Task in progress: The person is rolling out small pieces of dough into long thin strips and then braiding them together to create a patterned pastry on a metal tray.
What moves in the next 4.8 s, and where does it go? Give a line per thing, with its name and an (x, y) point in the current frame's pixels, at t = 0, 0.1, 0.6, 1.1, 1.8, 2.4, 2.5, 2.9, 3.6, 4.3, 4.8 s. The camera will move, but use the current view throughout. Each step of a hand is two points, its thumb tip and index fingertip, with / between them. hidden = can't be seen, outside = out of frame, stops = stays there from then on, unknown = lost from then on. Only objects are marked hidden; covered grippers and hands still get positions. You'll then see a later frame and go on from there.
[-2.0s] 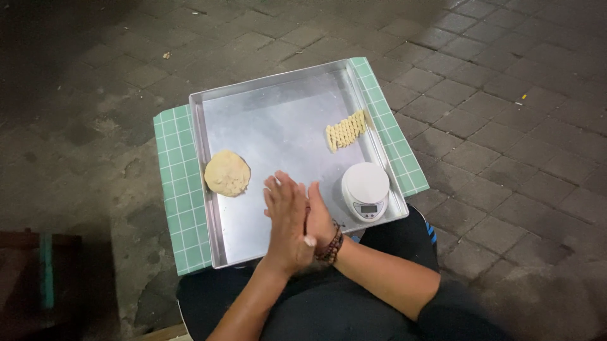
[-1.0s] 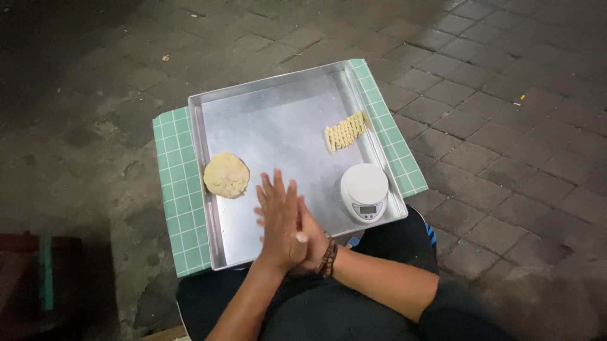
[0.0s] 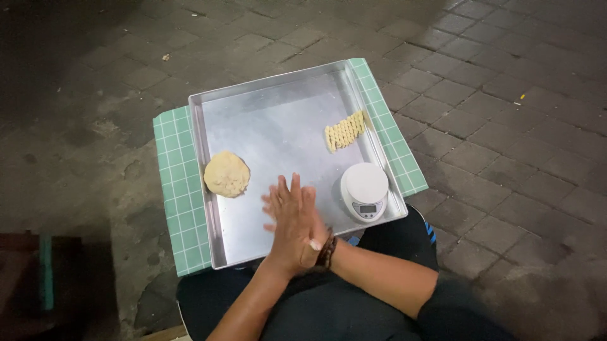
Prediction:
left hand: (320, 245)/(308, 185) (311, 237)/(297, 179) (307, 236)/(291, 178) (319, 247)/(304, 189) (317, 246)/(301, 186) (301, 236)/(288, 179) (302, 234)/(287, 179) (307, 242)/(296, 183) (290, 238)/(277, 179) (287, 250)/(282, 181) (267, 252)/(262, 179)
right hand: (318, 235)/(277, 193) (304, 200)/(267, 202) (312, 184)/(270, 183) (314, 186)/(278, 178) (312, 185)/(277, 178) (300, 192)/(268, 195) (303, 189)/(269, 189) (312, 186)/(277, 176) (306, 198)/(280, 175) (313, 182)/(280, 173) (325, 179)/(280, 178)

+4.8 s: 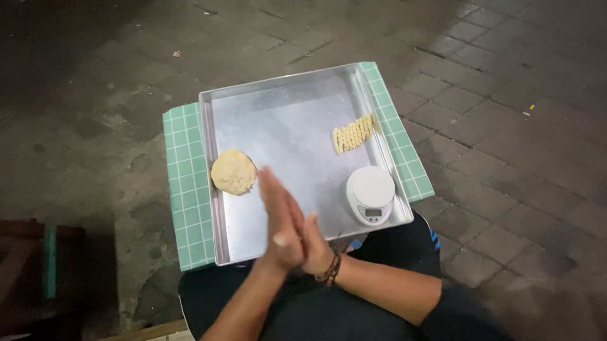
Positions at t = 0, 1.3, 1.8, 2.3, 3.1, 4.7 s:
left hand: (275, 250)/(273, 177) (286, 250)/(284, 181) (288, 256)/(279, 190) (312, 269)/(305, 203) (301, 245)/(289, 185) (274, 245)/(262, 178)
right hand: (334, 180)/(288, 178) (326, 208)/(293, 184) (325, 208)/(292, 179) (332, 194)/(305, 165) (334, 181)/(316, 159) (317, 223)/(290, 188)

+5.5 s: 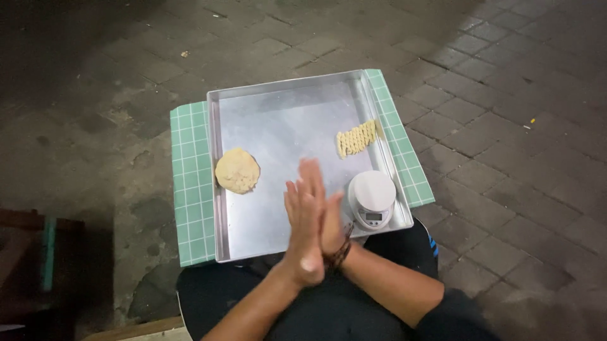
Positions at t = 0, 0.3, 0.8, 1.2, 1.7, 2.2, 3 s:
left hand: (311, 257)/(295, 190) (306, 265)/(307, 194) (278, 248)/(271, 171) (302, 264)/(300, 185) (291, 247)/(289, 177) (288, 254)/(289, 179) (280, 245)/(276, 174)
right hand: (345, 191)/(316, 163) (341, 194)/(315, 161) (325, 209)/(297, 182) (328, 193)/(306, 166) (309, 205)/(294, 172) (332, 189)/(301, 167) (330, 218)/(301, 178)

